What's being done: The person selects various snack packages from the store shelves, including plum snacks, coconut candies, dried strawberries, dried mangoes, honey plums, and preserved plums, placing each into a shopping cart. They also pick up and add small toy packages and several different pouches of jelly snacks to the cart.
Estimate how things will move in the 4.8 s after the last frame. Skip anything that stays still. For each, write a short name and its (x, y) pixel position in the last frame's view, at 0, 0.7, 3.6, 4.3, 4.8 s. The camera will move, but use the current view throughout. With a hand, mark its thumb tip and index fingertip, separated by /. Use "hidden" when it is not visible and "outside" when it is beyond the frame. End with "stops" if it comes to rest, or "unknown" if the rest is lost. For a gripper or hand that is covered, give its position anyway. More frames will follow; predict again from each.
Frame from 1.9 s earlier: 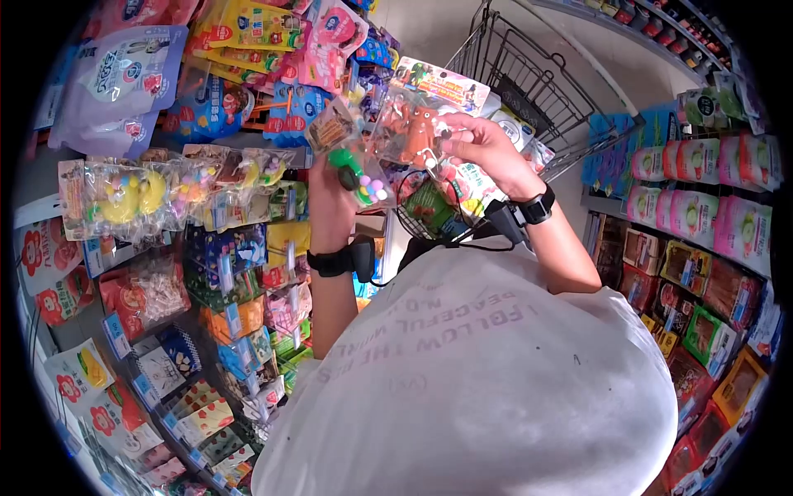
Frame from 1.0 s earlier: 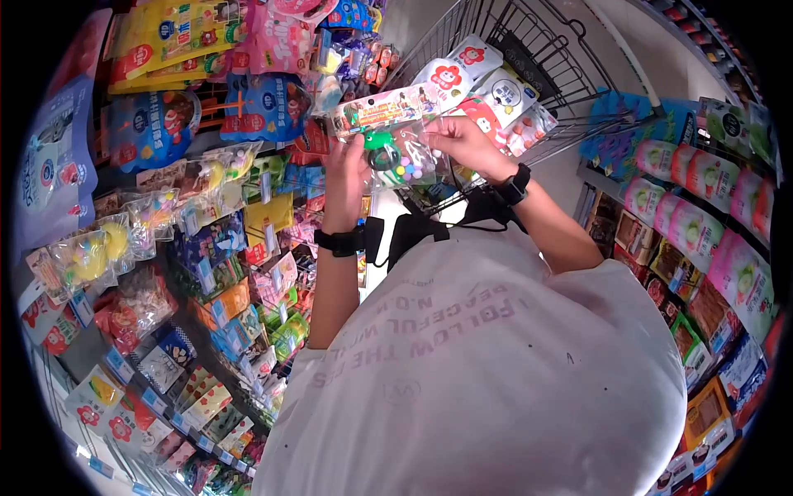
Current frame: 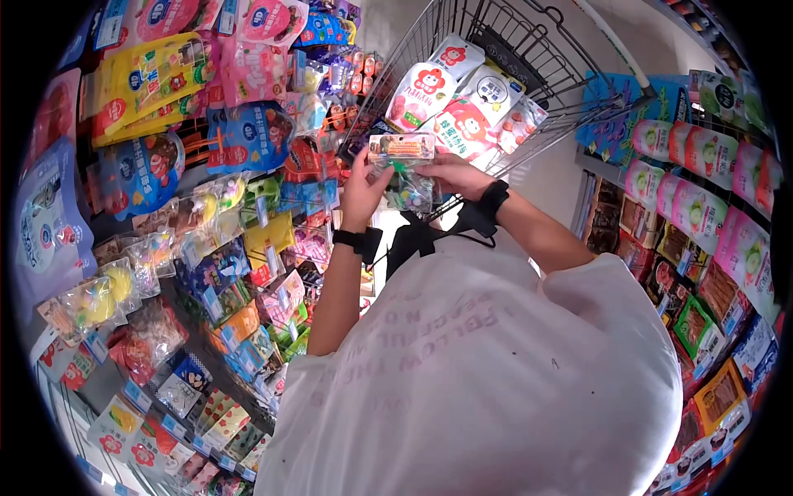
green toy candy package: (404, 172) (421, 180) (408, 204) stops
left hand: (390, 165)/(369, 143) (388, 214)/(388, 205) (157, 361)/(157, 335) unknown
right hand: (421, 159)/(413, 161) (432, 178)/(433, 180) (607, 147)/(599, 144) (547, 369)/(508, 364) (543, 290)/(498, 273)

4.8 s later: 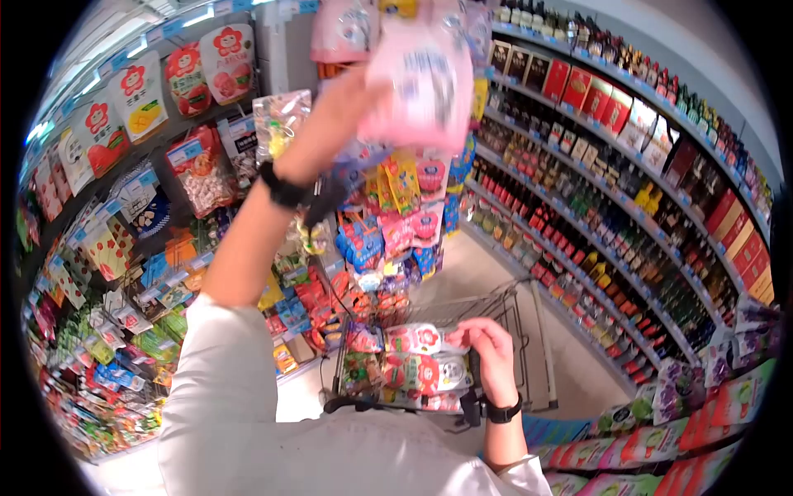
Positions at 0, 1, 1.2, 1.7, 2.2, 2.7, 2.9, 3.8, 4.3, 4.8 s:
pink jelly snack pouch: (421, 87) (361, 382) (370, 349) (362, 367) (366, 362) (370, 357) (370, 357) (370, 357) (370, 357) hidden
pink jelly snack pouch: hidden hidden hidden hidden hidden (338, 22) (357, 23) (396, 327) (358, 368) (377, 348)
left hand: (390, 92)/(401, 80) (342, 381)/(345, 380) (329, 350)/(331, 346) (305, 340)/(308, 341) (344, 288)/(358, 286) (325, 49)/(315, 32) (338, 42)/(328, 35) (376, 304)/(378, 300) (344, 349)/(349, 341) (298, 333)/(301, 337)
right hand: (471, 327)/(460, 321) (379, 374)/(377, 376) (382, 349)/(382, 350) (379, 362)/(389, 360) (442, 397)/(445, 405) (412, 235)/(406, 236) (386, 238)/(378, 237) (419, 310)/(415, 310) (379, 352)/(379, 357) (383, 340)/(385, 344)

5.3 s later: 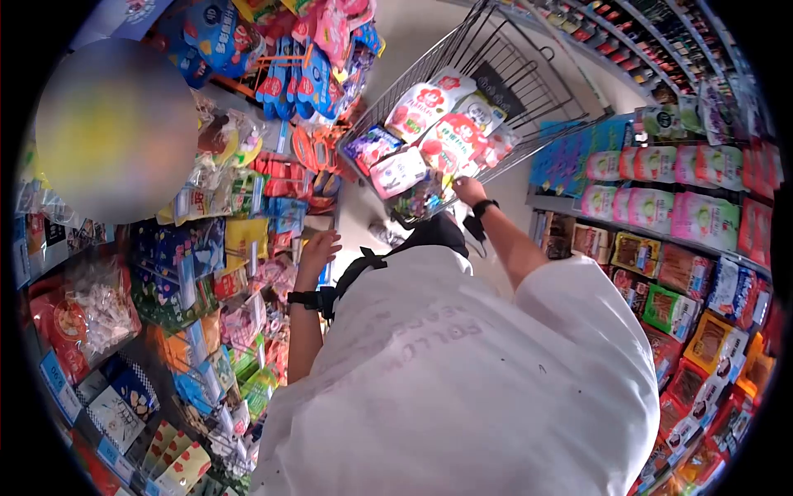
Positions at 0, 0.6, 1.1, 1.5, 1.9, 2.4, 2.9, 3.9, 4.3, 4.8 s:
pink jelly snack pouch: hidden hidden hidden hidden hidden hidden hidden outside (496, 73) (439, 69)
wire shopping cart: (471, 118) (479, 108) (470, 86) (469, 55) (467, 45) (477, 22) stops
left hand: (329, 231)/(335, 229) (359, 179)/(363, 180) (420, 140)/(418, 134) (435, 88)/(430, 87) (426, 88)/(427, 84) (403, 14)/(406, 11) outside outside (489, 70)/(479, 70) (434, 113)/(433, 114)
right hand: (451, 180)/(454, 179) (522, 151)/(521, 156) (518, 125)/(517, 124) (518, 75)/(514, 79) (519, 69)/(516, 71) unknown

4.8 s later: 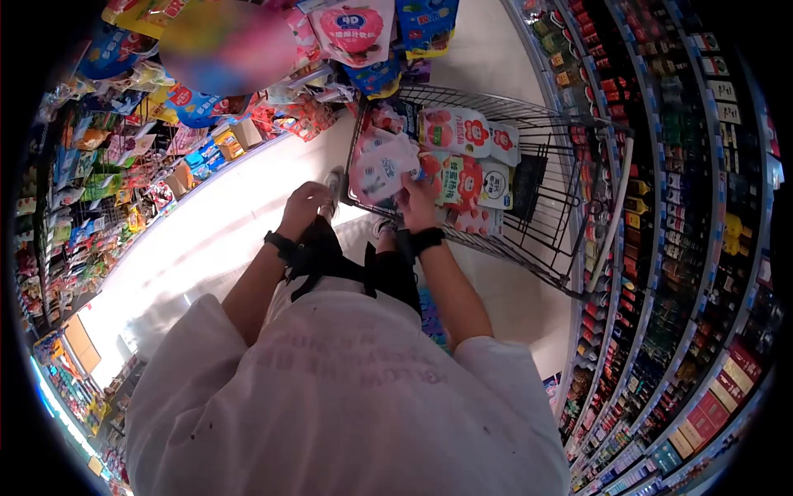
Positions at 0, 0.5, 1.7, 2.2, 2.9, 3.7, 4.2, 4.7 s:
purple jelly snack pouch: hidden hidden hidden hidden outside (403, 237) (413, 136) (415, 119)
left hand: (325, 193)/(328, 191) (282, 184)/(285, 185) (56, 220)/(61, 215) unknown

